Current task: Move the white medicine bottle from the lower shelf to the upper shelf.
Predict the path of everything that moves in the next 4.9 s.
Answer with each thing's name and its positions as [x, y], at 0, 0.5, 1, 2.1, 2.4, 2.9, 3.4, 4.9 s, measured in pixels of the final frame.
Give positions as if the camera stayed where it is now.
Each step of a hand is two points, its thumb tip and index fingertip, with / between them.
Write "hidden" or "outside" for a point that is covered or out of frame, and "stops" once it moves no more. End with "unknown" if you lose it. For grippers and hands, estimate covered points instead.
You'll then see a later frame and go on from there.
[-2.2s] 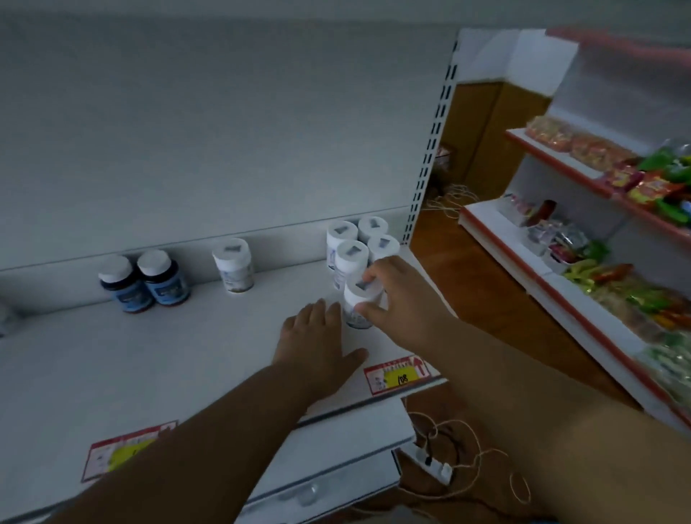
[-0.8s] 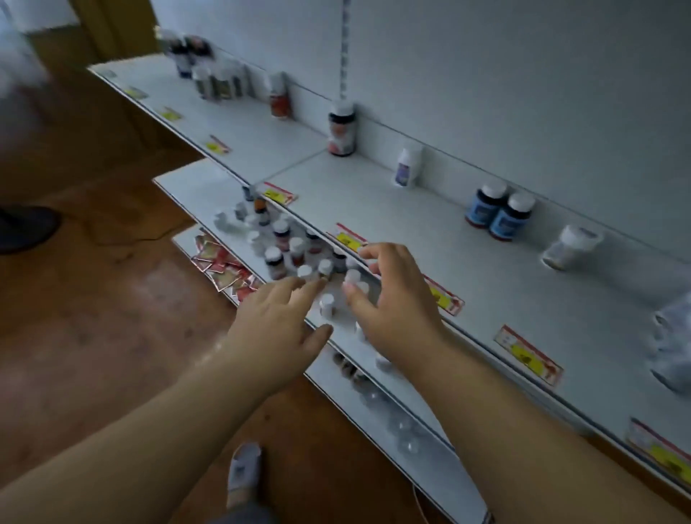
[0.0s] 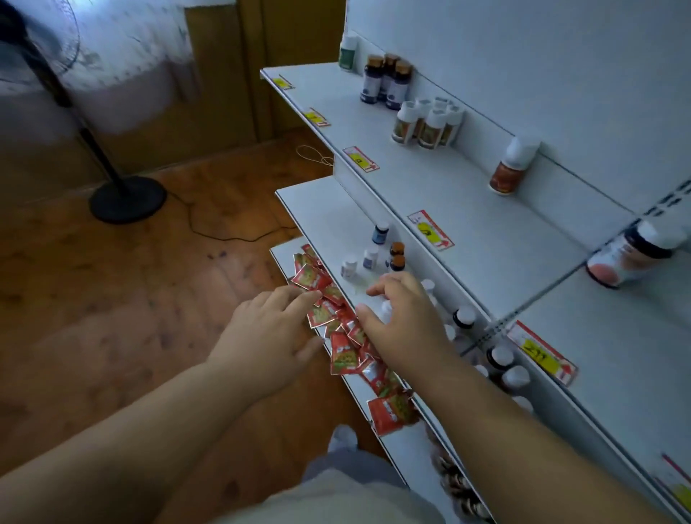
white medicine bottle with blue label: [349, 269] [349, 269] [349, 269] [340, 229] [479, 320] outside outside outside
left hand: [325, 337]/[320, 289] [287, 237]/[297, 211] [317, 259]/[322, 244] [285, 217]/[340, 213] [405, 328]/[474, 302] outside outside [491, 385]/[518, 330]
right hand: [359, 303]/[366, 293] [308, 232]/[324, 226] [330, 259]/[346, 249] [338, 199]/[352, 186] [480, 275]/[521, 280] outside outside [551, 332]/[590, 301]

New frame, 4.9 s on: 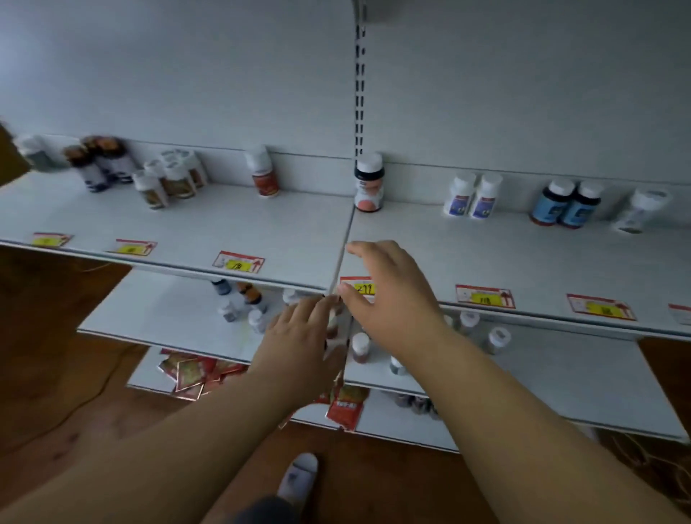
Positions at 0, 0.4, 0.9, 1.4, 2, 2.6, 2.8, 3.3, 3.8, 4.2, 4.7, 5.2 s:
white medicine bottle with blue label: [228, 311] [228, 311] [228, 311] [223, 313] [126, 356] [70, 352] [210, 365] [449, 256] [466, 217] [457, 210] stops
left hand: [347, 341]/[336, 290] [174, 375]/[177, 326] [134, 343]/[134, 318] [194, 330]/[188, 316] [74, 362]/[107, 345] outside/[75, 326] [155, 409]/[225, 331] [427, 308]/[420, 256] [468, 253]/[451, 219] [467, 239]/[446, 216] [439, 258]/[431, 216] [284, 365]/[273, 305]
right hand: [342, 281]/[348, 244] [155, 319]/[168, 294] [148, 323]/[159, 313] [214, 309]/[216, 304] [107, 327]/[114, 332] [32, 307]/[44, 312] [186, 302]/[183, 325] [439, 229]/[457, 217] [459, 217]/[477, 195] [453, 214]/[466, 194] [444, 223]/[466, 198] [298, 320]/[309, 290]

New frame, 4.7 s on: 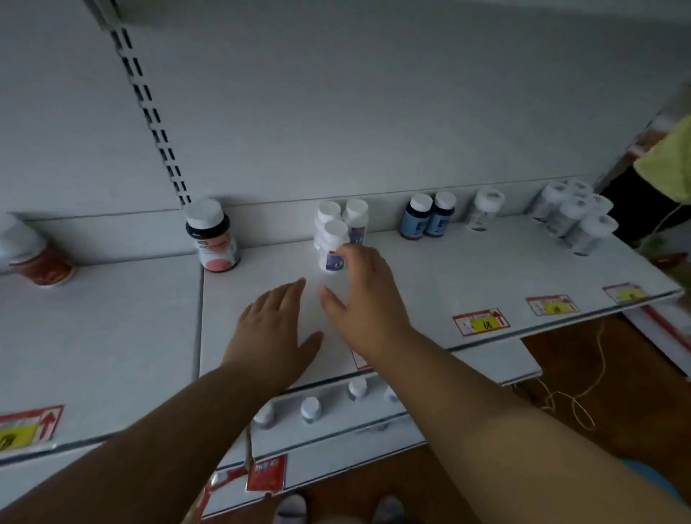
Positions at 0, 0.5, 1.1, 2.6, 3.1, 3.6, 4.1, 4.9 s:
white medicine bottle with blue label: [107, 440] [107, 440] [107, 440] outside outside [314, 487] [394, 259] [370, 238]
left hand: [324, 328]/[302, 274] outside outside outside outside outside/[301, 431] [386, 301]/[358, 257] [354, 280]/[334, 232]
right hand: [320, 288]/[337, 251] outside/[134, 499] outside outside outside [311, 420]/[323, 404] [382, 251]/[394, 238] [369, 247]/[377, 230]

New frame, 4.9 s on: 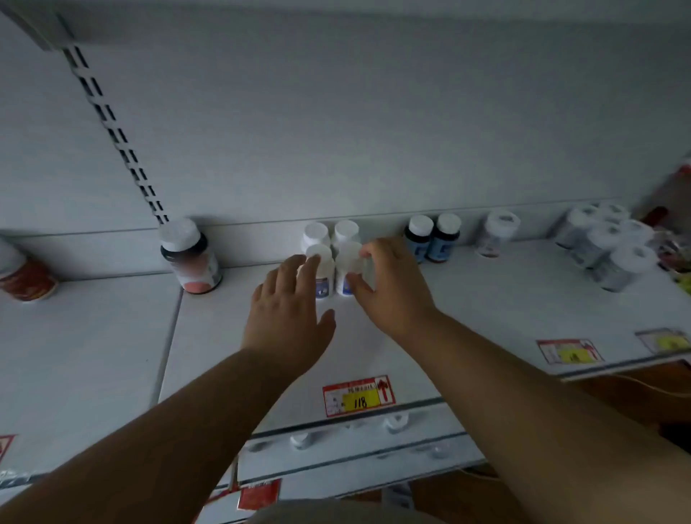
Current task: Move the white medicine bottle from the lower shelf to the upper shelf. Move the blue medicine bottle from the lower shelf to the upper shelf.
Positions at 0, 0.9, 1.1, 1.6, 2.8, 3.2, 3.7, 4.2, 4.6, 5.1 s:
dark bottle with blue label and white cap: [30, 404] [30, 404] [30, 404] [30, 404] outside outside outside [445, 425] [472, 295] [419, 263]
left hand: [332, 314]/[313, 260] outside outside outside outside outside unknown
right hand: [352, 277]/[363, 258] outside outside outside outside outside outside [430, 386]/[450, 393] [461, 278]/[474, 273] [417, 264]/[432, 241]

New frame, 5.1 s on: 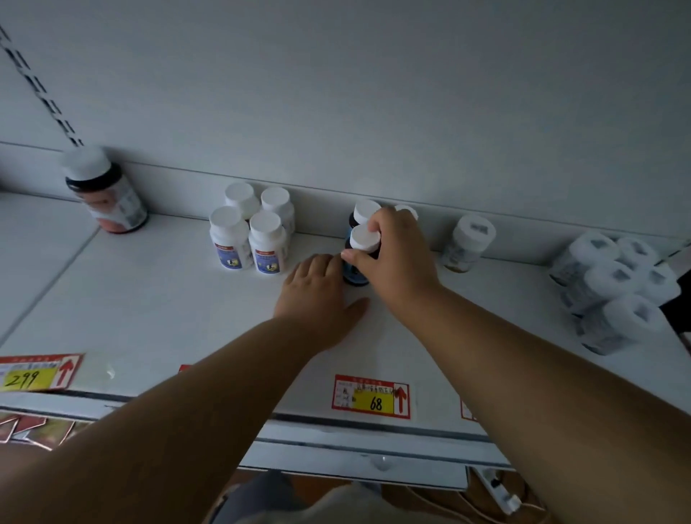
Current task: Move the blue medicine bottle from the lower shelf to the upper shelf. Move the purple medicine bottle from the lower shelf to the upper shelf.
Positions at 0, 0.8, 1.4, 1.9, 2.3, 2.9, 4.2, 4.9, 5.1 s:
purple medicine bottle with copper cap: [52, 326] [52, 326] [52, 326] [52, 326] [48, 327] outside outside outside outside
left hand: [369, 293]/[343, 250] [162, 405]/[169, 330] outside outside outside outside outside outside outside
right hand: [343, 255]/[370, 233] [159, 341]/[192, 319] outside outside [22, 335]/[31, 318] outside outside outside outside

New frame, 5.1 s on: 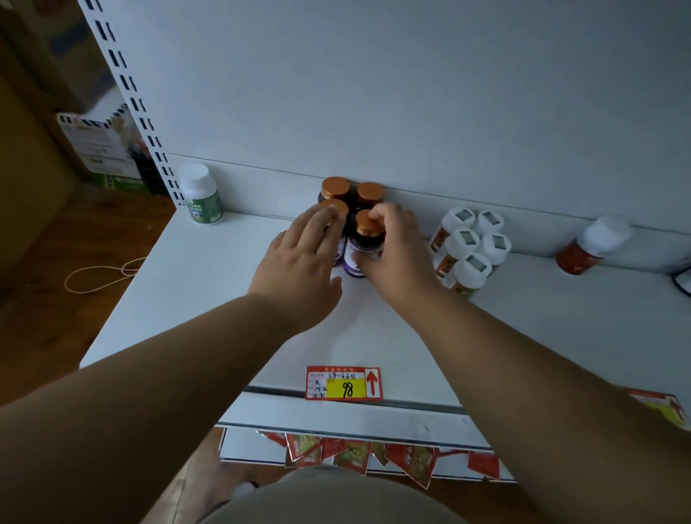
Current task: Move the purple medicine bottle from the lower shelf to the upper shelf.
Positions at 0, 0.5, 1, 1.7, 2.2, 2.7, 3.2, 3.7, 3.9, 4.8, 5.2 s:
purple medicine bottle with copper cap: [411, 351] [411, 351] [411, 351] [411, 351] [411, 351] [420, 410] outside [499, 485] [436, 382] [323, 260] [314, 262]
left hand: [345, 270]/[337, 209] [338, 302]/[330, 241] [390, 481]/[393, 402] [421, 458]/[415, 416] [401, 383]/[395, 349] [407, 415]/[404, 396] outside outside/[428, 422] [398, 427]/[376, 343] [338, 313]/[311, 256] [301, 347]/[292, 283]
right hand: [355, 253]/[369, 216] [369, 270]/[398, 225] [427, 458]/[439, 422] [445, 437]/[454, 418] [404, 355]/[426, 338] [419, 401]/[414, 390] outside/[502, 523] [538, 434]/[486, 423] [446, 338]/[429, 320] [315, 253]/[334, 236] [323, 289]/[360, 267]

